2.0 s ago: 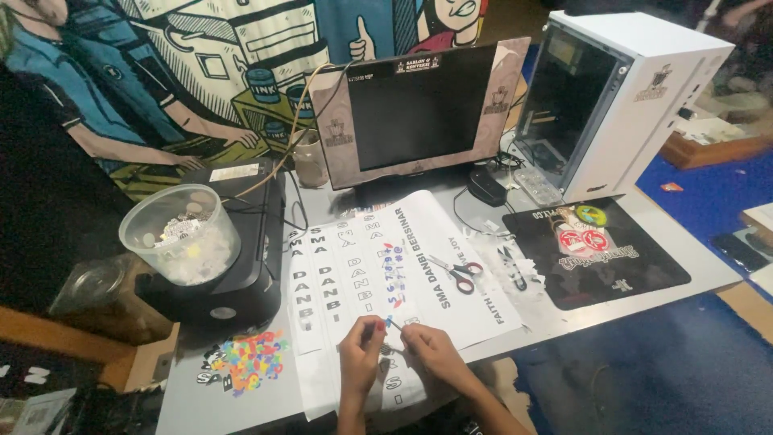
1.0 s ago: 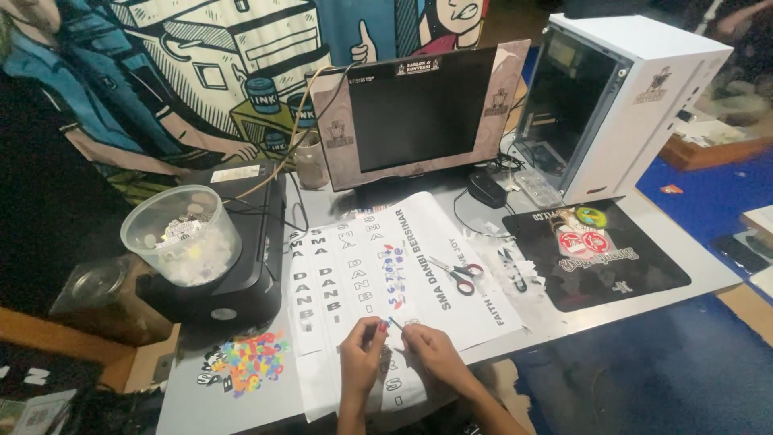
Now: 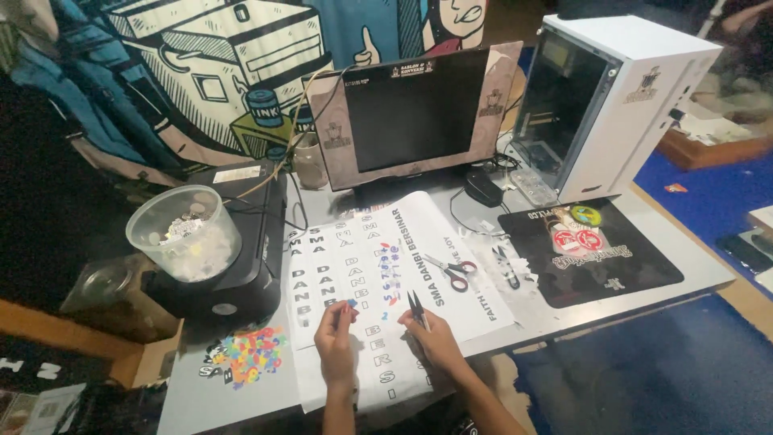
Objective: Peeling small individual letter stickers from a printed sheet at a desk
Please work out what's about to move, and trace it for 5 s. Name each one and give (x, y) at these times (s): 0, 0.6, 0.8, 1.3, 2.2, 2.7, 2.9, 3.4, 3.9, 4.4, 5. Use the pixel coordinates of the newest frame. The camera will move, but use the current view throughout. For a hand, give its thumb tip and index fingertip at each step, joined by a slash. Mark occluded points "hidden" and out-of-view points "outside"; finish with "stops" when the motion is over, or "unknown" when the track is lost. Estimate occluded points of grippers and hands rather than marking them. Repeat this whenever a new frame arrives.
black thread snips: (417, 311) (417, 310) (416, 310) (420, 308) (426, 303) (425, 306) (426, 307) (424, 308) (423, 303) (400, 316) (406, 318)
small blue letter sticker: (353, 303) (228, 342) (226, 344) hidden hidden hidden hidden hidden hidden hidden hidden
small blue letter sticker: (384, 315) (384, 315) (384, 315) (384, 315) (383, 313) (401, 321) (405, 322) (403, 321) (402, 314) (395, 317) (402, 319)
left hand: (346, 309)/(353, 306) (264, 344)/(267, 340) (266, 347)/(267, 351) (323, 331)/(321, 333) (400, 316)/(390, 309) (401, 317)/(401, 315) (402, 319)/(403, 317) (402, 318)/(402, 319) (397, 318)/(398, 313) (393, 313)/(392, 312) (398, 320)/(399, 317)
right hand: (405, 318)/(401, 323) (403, 320)/(401, 323) (404, 321)/(401, 326) (409, 317)/(404, 324) (410, 311)/(416, 325) (405, 317)/(408, 321) (406, 316)/(410, 322) (406, 313)/(407, 321) (413, 303)/(408, 317) (404, 313)/(406, 339) (410, 312)/(414, 341)

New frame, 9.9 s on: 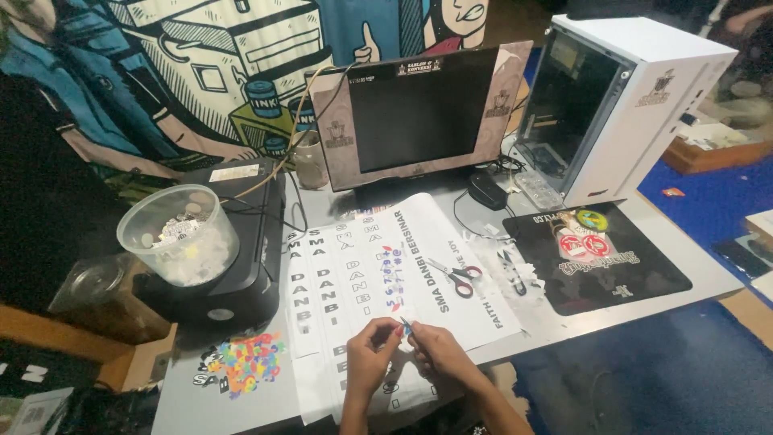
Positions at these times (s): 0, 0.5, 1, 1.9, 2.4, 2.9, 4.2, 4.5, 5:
left hand: (401, 331)/(403, 328) (394, 326)/(396, 319) (400, 329)/(399, 322) (395, 326)/(395, 318) (396, 326)/(394, 321) (399, 328)/(398, 323) (401, 329)/(391, 316) stops

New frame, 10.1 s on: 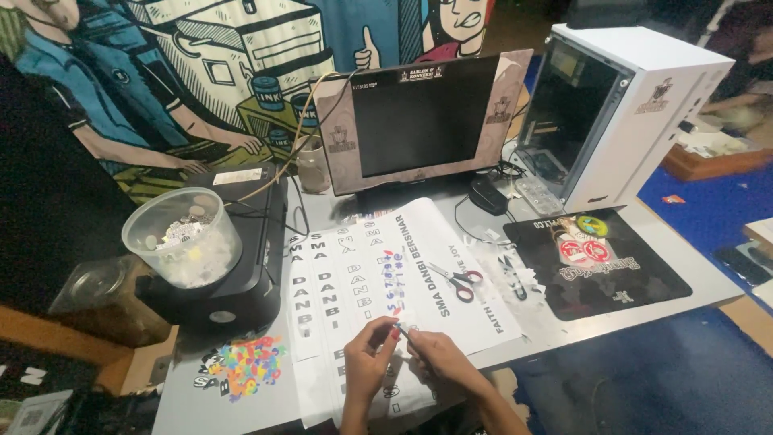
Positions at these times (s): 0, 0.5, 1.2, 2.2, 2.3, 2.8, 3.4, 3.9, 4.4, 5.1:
left hand: (398, 334)/(399, 321) (396, 334)/(399, 321) (394, 330)/(402, 321) (398, 333)/(400, 324) (398, 334)/(402, 323) (396, 331)/(396, 330) (396, 332)/(398, 333) (397, 332)/(398, 336) stops

